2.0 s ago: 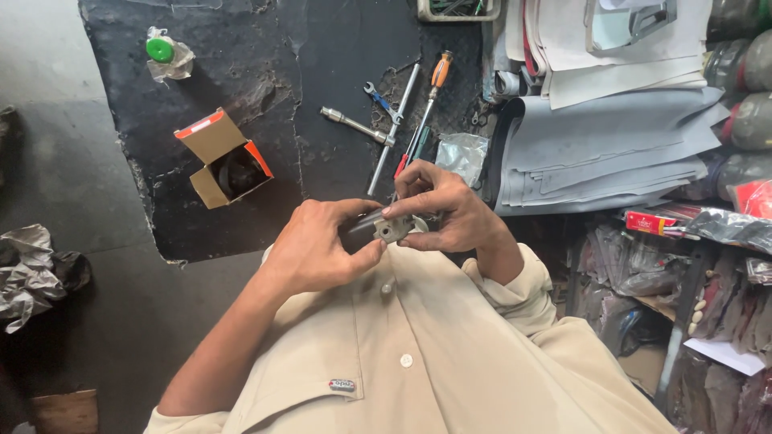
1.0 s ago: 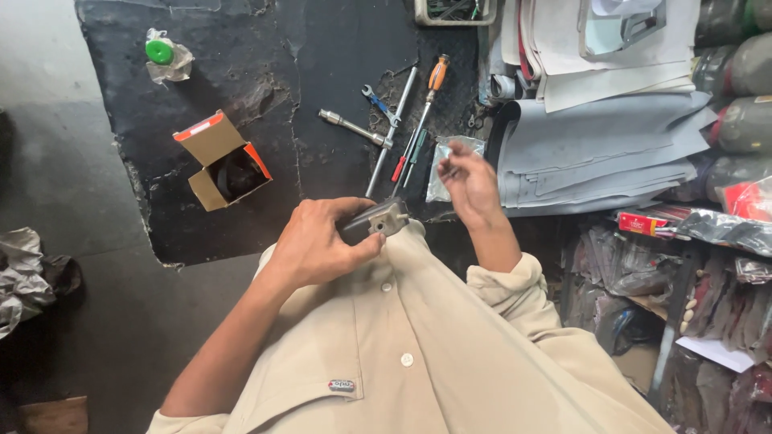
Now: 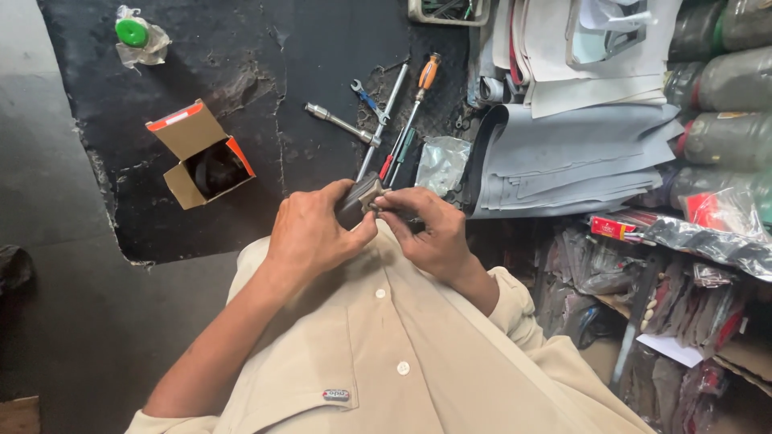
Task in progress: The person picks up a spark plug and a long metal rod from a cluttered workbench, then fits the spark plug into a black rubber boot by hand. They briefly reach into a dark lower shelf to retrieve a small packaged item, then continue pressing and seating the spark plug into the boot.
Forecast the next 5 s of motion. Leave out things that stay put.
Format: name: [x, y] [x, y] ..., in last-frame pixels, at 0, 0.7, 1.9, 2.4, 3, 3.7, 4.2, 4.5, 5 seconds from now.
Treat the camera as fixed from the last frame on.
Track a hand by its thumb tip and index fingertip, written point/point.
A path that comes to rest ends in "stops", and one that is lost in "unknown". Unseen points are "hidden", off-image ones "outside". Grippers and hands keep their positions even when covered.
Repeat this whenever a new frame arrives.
black ribbed rubber pad: [355, 201] [355, 197] [364, 194] [364, 186] [366, 184] [365, 182] [364, 182] [358, 179] [352, 168]
small metal bracket: [373, 198] [372, 193] [383, 183] [382, 177] [384, 176] [383, 173] [378, 173] [375, 169] [368, 160]
small metal bolt: [375, 206] hidden hidden hidden hidden hidden hidden [372, 183] hidden
left hand: [371, 218]/[353, 186] [373, 211]/[352, 183] [376, 216]/[359, 177] [379, 204]/[356, 168] [378, 210]/[354, 163] [376, 205]/[352, 157] [374, 206]/[352, 161] [372, 200]/[348, 157] [365, 190]/[338, 144]
right hand: [383, 214]/[391, 192] [384, 210]/[376, 194] [383, 204]/[390, 194] [382, 201]/[382, 189] [381, 198]/[387, 188] [385, 197]/[386, 184] [381, 198]/[377, 184] [376, 190]/[380, 179] [363, 174]/[374, 175]

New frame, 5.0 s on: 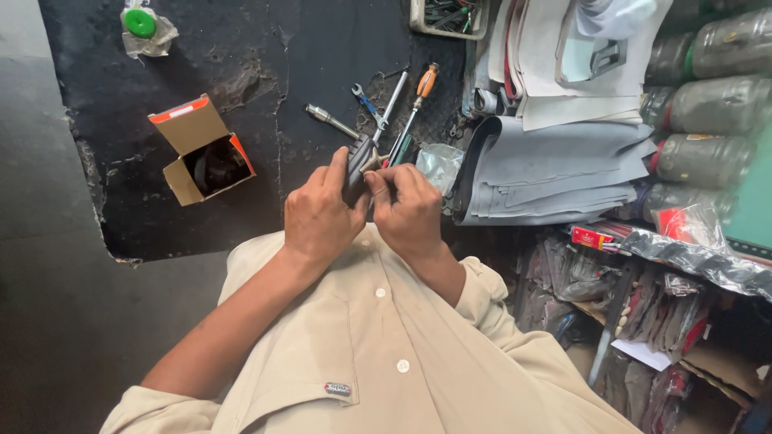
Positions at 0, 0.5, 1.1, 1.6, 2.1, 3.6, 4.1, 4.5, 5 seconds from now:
black ribbed rubber pad: [356, 170] [347, 166] [351, 163] [355, 158] [361, 161] [305, 182] [324, 181] [343, 184] [356, 203]
small metal bracket: [372, 163] [364, 155] [369, 151] hidden hidden [308, 158] [329, 160] [349, 160] [368, 180]
blue-handled open-end spanner: [368, 105] [368, 105] [368, 105] [368, 105] [368, 105] [368, 105] [367, 108] [416, 158] [400, 188]
small metal bolt: hidden hidden hidden hidden hidden hidden hidden [348, 171] [371, 183]
left hand: [367, 192]/[343, 145] [357, 185]/[337, 147] [355, 185]/[334, 140] [348, 173]/[339, 136] [344, 181]/[353, 144] [304, 148]/[323, 167] [307, 142]/[338, 161] [335, 152]/[357, 162] [352, 170]/[373, 178]
right hand: [368, 176]/[378, 178] [359, 172]/[369, 175] [365, 166]/[370, 174] [363, 167]/[362, 162] [386, 158]/[372, 150] [382, 150]/[377, 148] [364, 117]/[369, 106] [412, 169]/[400, 144] [404, 178]/[381, 172]

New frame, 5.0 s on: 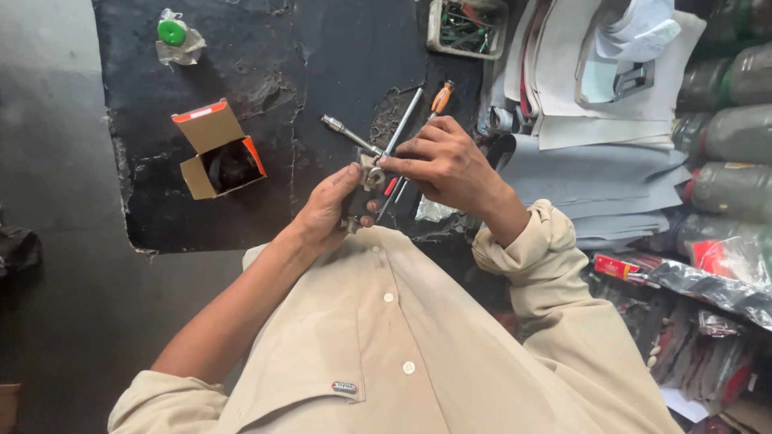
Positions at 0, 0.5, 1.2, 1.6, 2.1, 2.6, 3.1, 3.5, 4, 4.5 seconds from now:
black ribbed rubber pad: [358, 195] [346, 158] [351, 180] [357, 181] [357, 181] [362, 182] [355, 174] [360, 199] [353, 179] [355, 195]
small metal bracket: [372, 174] [368, 148] [371, 166] [381, 173] [380, 172] [385, 173] [378, 168] [374, 176] [373, 167] [367, 171]
blue-handled open-end spanner: [393, 172] [382, 190] [394, 190] [404, 206] [402, 207] [409, 205] [426, 217] [400, 205] stops
left hand: [355, 163]/[377, 173] [364, 161]/[354, 136] [359, 171]/[369, 166] [371, 184]/[374, 167] [370, 184]/[373, 168] [378, 193]/[363, 157] [371, 186]/[365, 154] [360, 175]/[375, 175] [361, 177]/[367, 160] [352, 169]/[369, 173]
right hand: [407, 173]/[382, 163] [378, 197]/[371, 186] [412, 195]/[398, 178] [419, 213]/[407, 193] [417, 216]/[404, 192] [404, 205]/[397, 201] [400, 217]/[403, 195] [414, 210]/[404, 192] [403, 204]/[395, 187] [396, 210]/[395, 189]

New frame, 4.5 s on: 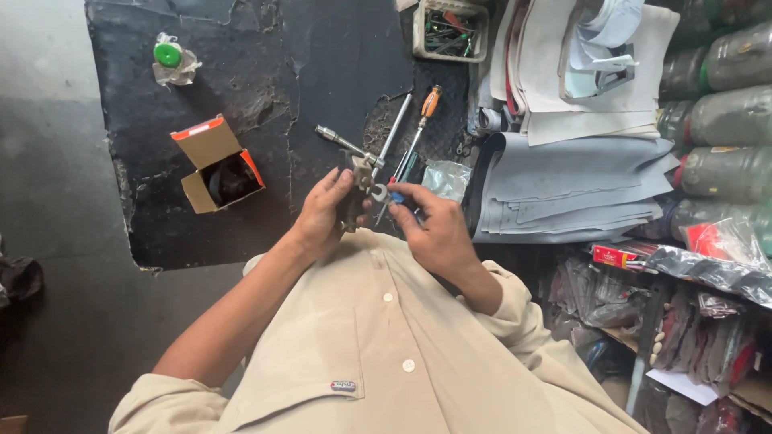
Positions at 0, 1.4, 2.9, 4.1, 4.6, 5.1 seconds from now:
black ribbed rubber pad: [351, 198] [350, 198] [353, 195] [352, 187] [350, 170] [342, 158]
small metal bracket: [362, 174] [357, 171] [365, 174] [366, 170] [368, 163] [363, 150]
blue-handled open-end spanner: [397, 198] [396, 190] [382, 190] [384, 182] [387, 177] [382, 161]
left hand: [347, 172]/[363, 176] [346, 171]/[366, 176] [359, 179]/[366, 176] [354, 175]/[364, 167] [356, 173]/[356, 149] [348, 166]/[339, 138]
right hand: [392, 208]/[390, 188] [403, 198]/[395, 180] [382, 197]/[381, 182] [366, 180]/[377, 178] [372, 176]/[377, 176] [364, 163]/[363, 169]

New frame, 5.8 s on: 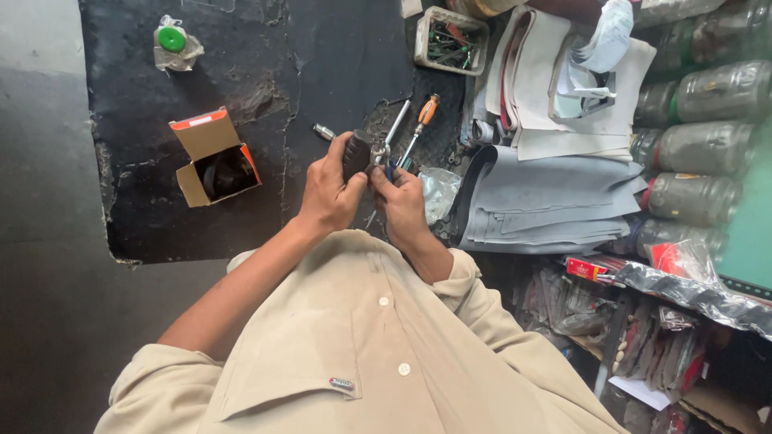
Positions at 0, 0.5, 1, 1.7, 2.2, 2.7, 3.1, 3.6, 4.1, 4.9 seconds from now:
black ribbed rubber pad: [355, 158] [352, 157] [351, 158] [346, 160] [335, 172] [332, 183] [320, 171] [319, 167] [327, 150] [322, 147]
small metal bracket: [369, 157] [372, 161] [369, 157] [360, 154] [345, 152] [338, 158] [323, 148] [326, 144] [343, 138] [330, 120]
blue-handled open-end spanner: [388, 169] [385, 174] [385, 167] [370, 161] [400, 143] [423, 151] stops
T-handle socket wrench: [372, 168] [372, 168] [372, 168] [372, 168] [372, 168] [372, 168] [382, 163] [444, 181] [456, 191] [478, 166]
small metal bolt: hidden hidden hidden hidden hidden hidden hidden [329, 158] [331, 149] [335, 132]
left hand: [358, 173]/[354, 136] [352, 168]/[357, 140] [354, 166]/[352, 137] [346, 165]/[349, 146] [334, 153]/[350, 161] [344, 166]/[343, 164] [326, 153]/[328, 150] [319, 142]/[326, 146] [340, 142]/[339, 134] [324, 116]/[331, 119]
right hand: [376, 169]/[372, 180] [369, 175]/[373, 172] [369, 168]/[365, 172] [361, 169]/[371, 169] [405, 146]/[390, 155] [389, 154]/[395, 164] [366, 154]/[368, 159] [407, 187]/[403, 169] [415, 190]/[412, 175] [445, 157]/[444, 134]

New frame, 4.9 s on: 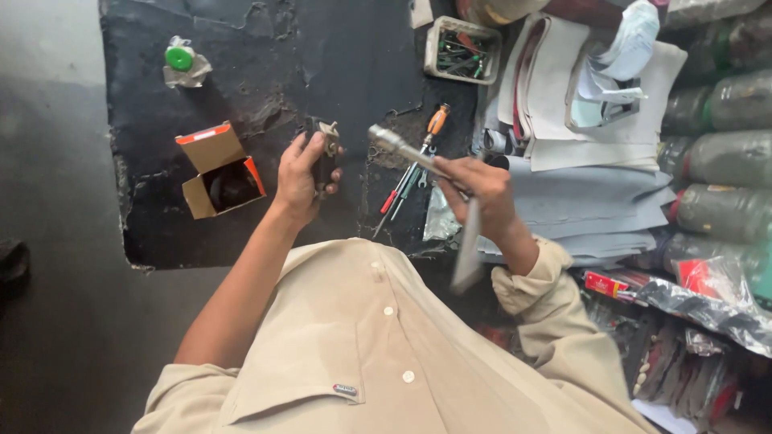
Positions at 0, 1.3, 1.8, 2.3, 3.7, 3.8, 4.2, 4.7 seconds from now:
black ribbed rubber pad: [321, 163] [320, 160] [326, 169] [331, 156] [314, 184] [317, 187] [332, 189] [349, 200]
small metal bracket: [329, 136] [327, 137] [337, 145] [343, 139] [322, 159] [329, 163] [378, 165] hidden
T-handle socket wrench: [469, 189] [459, 189] [448, 191] [435, 188] [383, 190] [380, 182] stops
small metal bolt: [334, 148] [332, 149] [342, 150] hidden [342, 133] [341, 131] [339, 121] [339, 121]
left hand: [322, 133]/[331, 136] [315, 131]/[325, 134] [328, 141]/[337, 148] [341, 147]/[349, 147] [306, 163]/[325, 160] [311, 164]/[326, 164] [322, 170]/[350, 172] [340, 179]/[364, 189]
right hand: [442, 175]/[441, 152] [429, 184]/[424, 161] [435, 185]/[408, 170] [405, 200]/[391, 181] [360, 149]/[356, 149] [350, 138]/[339, 132] [379, 168]/[384, 154] [368, 209]/[361, 191]

